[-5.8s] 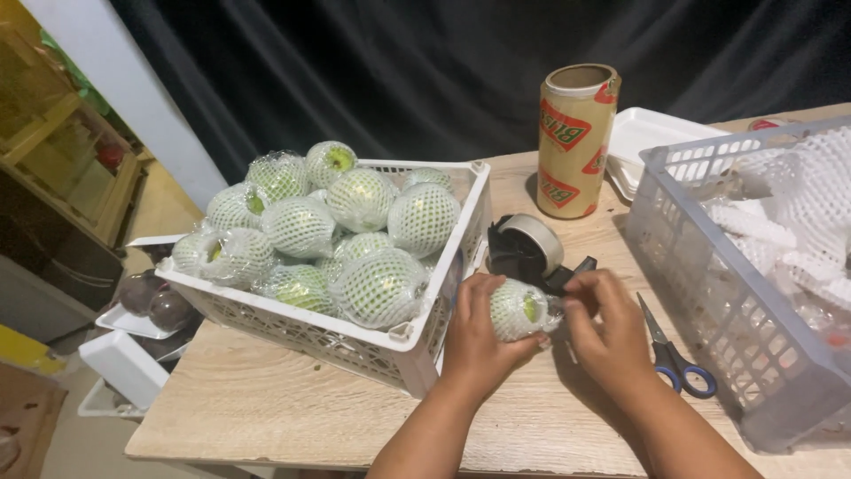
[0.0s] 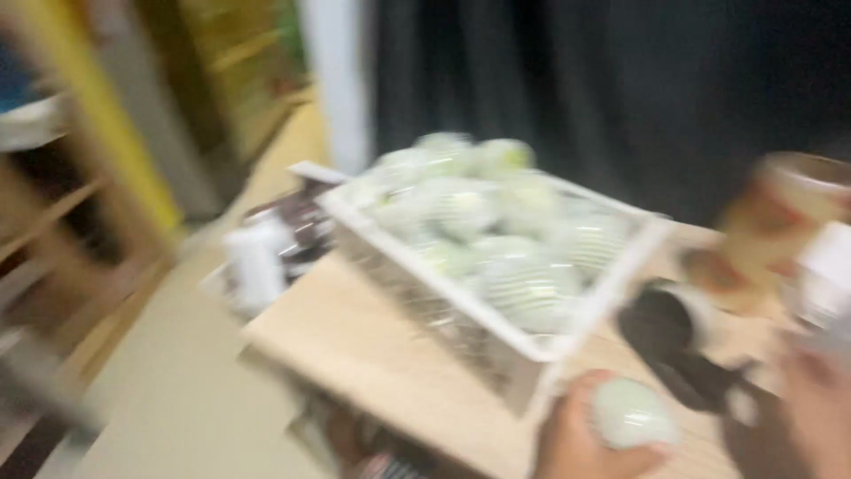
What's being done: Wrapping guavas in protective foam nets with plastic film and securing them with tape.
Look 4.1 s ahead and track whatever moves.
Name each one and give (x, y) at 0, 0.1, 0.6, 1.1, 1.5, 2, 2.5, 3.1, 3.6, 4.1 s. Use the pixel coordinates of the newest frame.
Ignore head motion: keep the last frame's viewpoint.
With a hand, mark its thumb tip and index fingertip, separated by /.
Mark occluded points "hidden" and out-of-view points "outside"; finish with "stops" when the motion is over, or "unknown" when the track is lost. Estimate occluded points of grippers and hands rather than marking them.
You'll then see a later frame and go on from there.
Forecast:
small guava in foam net: (630, 414) (639, 436) (716, 453) (715, 456) (716, 457) (715, 452) (718, 449) (702, 438) stops
black tape dispenser: (675, 342) (675, 342) (821, 368) (826, 376) (827, 371) (814, 361) (800, 369) (780, 350) stops
left hand: (667, 460)/(610, 385) (680, 461)/(621, 384) outside/(714, 407) outside/(714, 406) outside/(715, 407) outside/(713, 405) outside/(712, 406) (743, 455)/(695, 393) (729, 436)/(696, 388) (671, 405)/(696, 389)
right hand: (778, 365)/(776, 371) (788, 364)/(775, 375) outside outside outside outside outside outside (725, 469)/(719, 478) (728, 462)/outside

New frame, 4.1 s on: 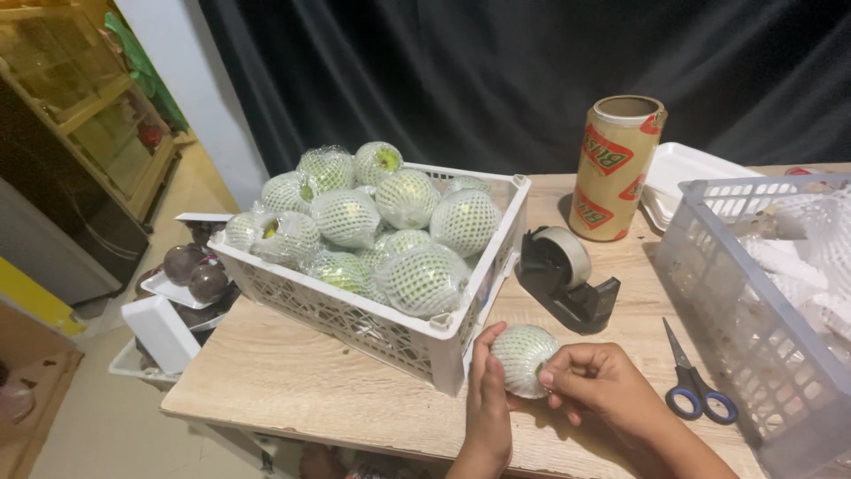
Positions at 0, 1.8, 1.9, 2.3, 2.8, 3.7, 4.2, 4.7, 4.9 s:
small guava in foam net: (523, 359) hidden (309, 314) (337, 244) (358, 265) stops
large guava in foam net: (423, 279) (423, 279) (423, 279) (426, 263) (570, 299) (550, 361) (552, 358) stops

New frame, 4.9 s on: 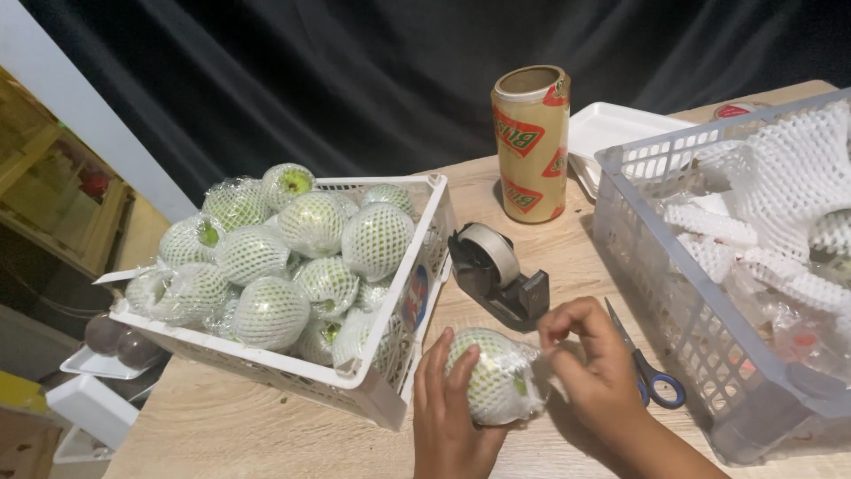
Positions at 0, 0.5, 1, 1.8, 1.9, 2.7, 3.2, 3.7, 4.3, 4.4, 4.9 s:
large guava in foam net: (493, 377) (495, 379) (497, 377) (495, 376) (483, 376) (484, 371) (468, 367) (470, 368) (476, 364) stops
left hand: (519, 406)/(473, 350) (504, 408)/(487, 365) (523, 412)/(471, 351) (515, 411)/(468, 346) (515, 411)/(453, 342) (510, 409)/(452, 338) (503, 397)/(431, 334) (502, 400)/(432, 334) (506, 400)/(432, 333) (505, 400)/(432, 333) (502, 402)/(444, 339)
right hand: (553, 358)/(554, 336) (535, 360)/(537, 331) (556, 347)/(567, 334) (543, 340)/(544, 344) (569, 323)/(568, 322) (525, 342)/(529, 349) (502, 376)/(508, 363) (506, 371)/(507, 353) (536, 338)/(535, 344) (535, 345)/(535, 354) (534, 350)/(541, 321)

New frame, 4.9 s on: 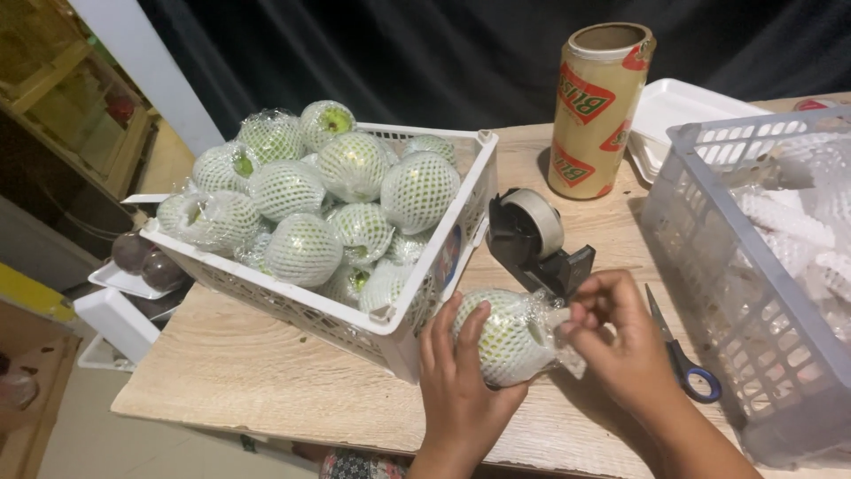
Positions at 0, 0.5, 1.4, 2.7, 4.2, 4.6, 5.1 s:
large guava in foam net: (505, 337) (504, 335) (512, 342) (502, 342) (496, 366) (499, 362) (518, 378)
left hand: (527, 375)/(480, 304) (525, 373)/(481, 305) (536, 377)/(492, 316) (534, 374)/(482, 321) (539, 393)/(455, 344) (553, 394)/(457, 344) (532, 417)/(440, 328)
right hand: (569, 329)/(581, 300) (570, 326)/(564, 328) (561, 332)/(553, 320) (539, 351)/(543, 349) (524, 382)/(524, 347) (539, 343)/(543, 346) (533, 353)/(539, 360)

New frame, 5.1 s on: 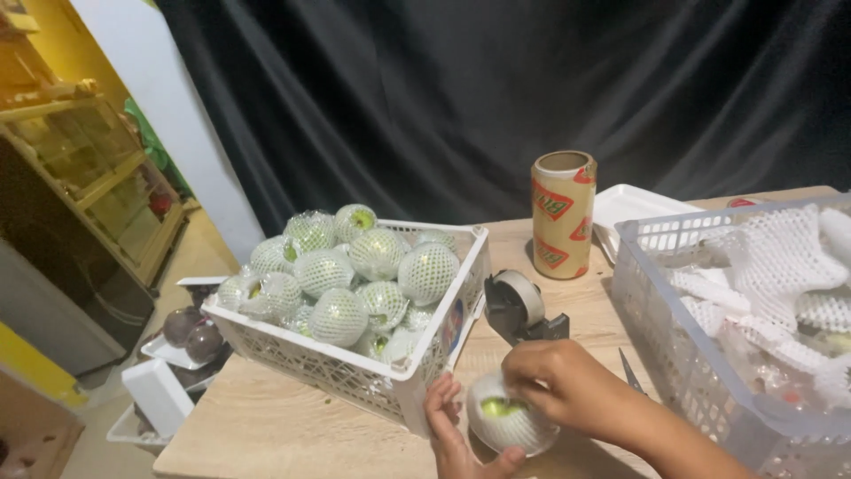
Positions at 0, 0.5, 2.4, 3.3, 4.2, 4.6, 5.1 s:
large guava in foam net: (509, 414) (527, 440) outside outside (509, 383) stops
left hand: (522, 446)/(447, 378) (523, 426)/(526, 386) (499, 441)/outside outside/(577, 460) (533, 395)/(488, 353) stops
right hand: (519, 391)/(524, 396) (524, 411)/(522, 411) outside/(597, 442) outside/(564, 473) (545, 297)/(567, 313) (574, 302)/(574, 304) (571, 333)/(578, 348)

